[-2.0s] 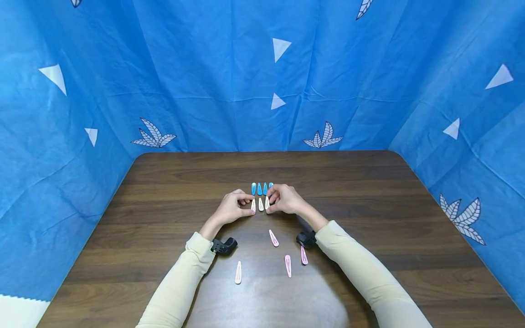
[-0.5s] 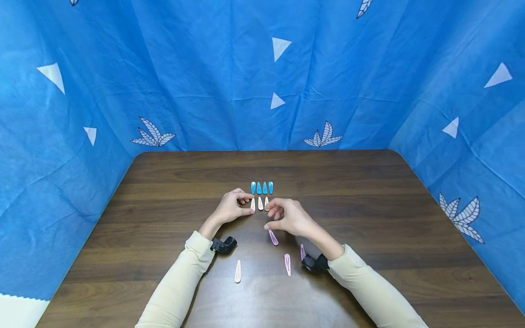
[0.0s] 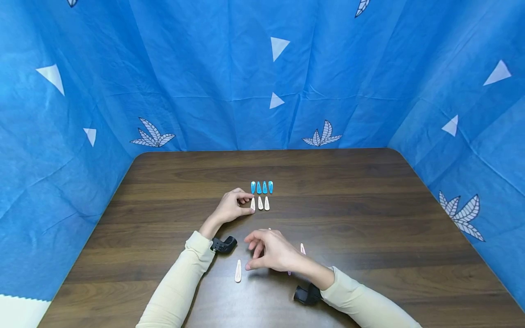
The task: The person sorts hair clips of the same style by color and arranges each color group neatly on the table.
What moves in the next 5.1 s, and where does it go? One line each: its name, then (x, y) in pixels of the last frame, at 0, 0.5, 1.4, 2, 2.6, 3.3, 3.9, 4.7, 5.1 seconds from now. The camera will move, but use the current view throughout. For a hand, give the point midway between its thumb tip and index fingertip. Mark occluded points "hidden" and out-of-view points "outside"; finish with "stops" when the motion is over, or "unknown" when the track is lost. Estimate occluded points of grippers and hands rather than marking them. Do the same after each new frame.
cream hair clip: (238, 272) (238, 272) (238, 272) (240, 270) (255, 235) (277, 199) (274, 202) stops
right hand: (244, 259) (237, 275) (235, 278) (237, 276) (253, 239) (276, 200) stops

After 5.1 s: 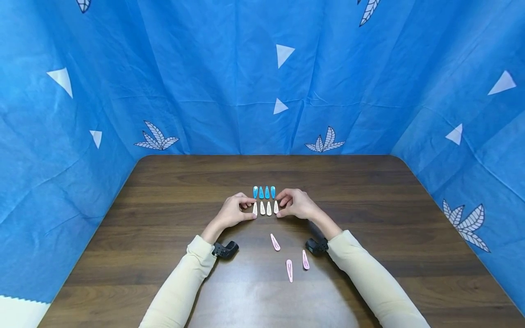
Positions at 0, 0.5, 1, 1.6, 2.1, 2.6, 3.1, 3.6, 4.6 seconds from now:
pink hair clip: (305, 260) (305, 260) (305, 260) (305, 260) (305, 260) (307, 259) (307, 259) (307, 259) (300, 241)
left hand: (256, 210) (256, 210) (255, 210) (271, 233) (275, 243) (276, 245) (276, 246) (276, 245) (269, 237)
right hand: (277, 209) (287, 211) (300, 224) (310, 246) (307, 257) (305, 262) (305, 264) (305, 263) (299, 245)

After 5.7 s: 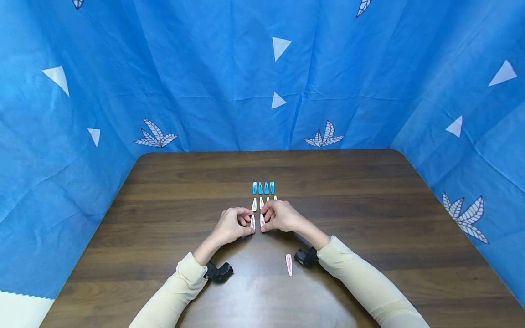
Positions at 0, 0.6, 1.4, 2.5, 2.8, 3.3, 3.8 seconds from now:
right hand: (261, 225) (261, 226) (267, 225) (289, 265) (289, 271) (288, 271) (287, 263)

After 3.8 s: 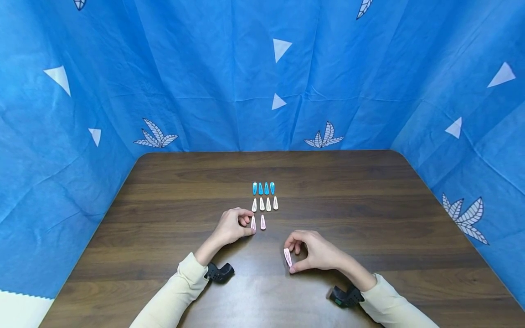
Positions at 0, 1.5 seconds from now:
pink hair clip: (288, 258) (271, 222)
right hand: (287, 263) (269, 225)

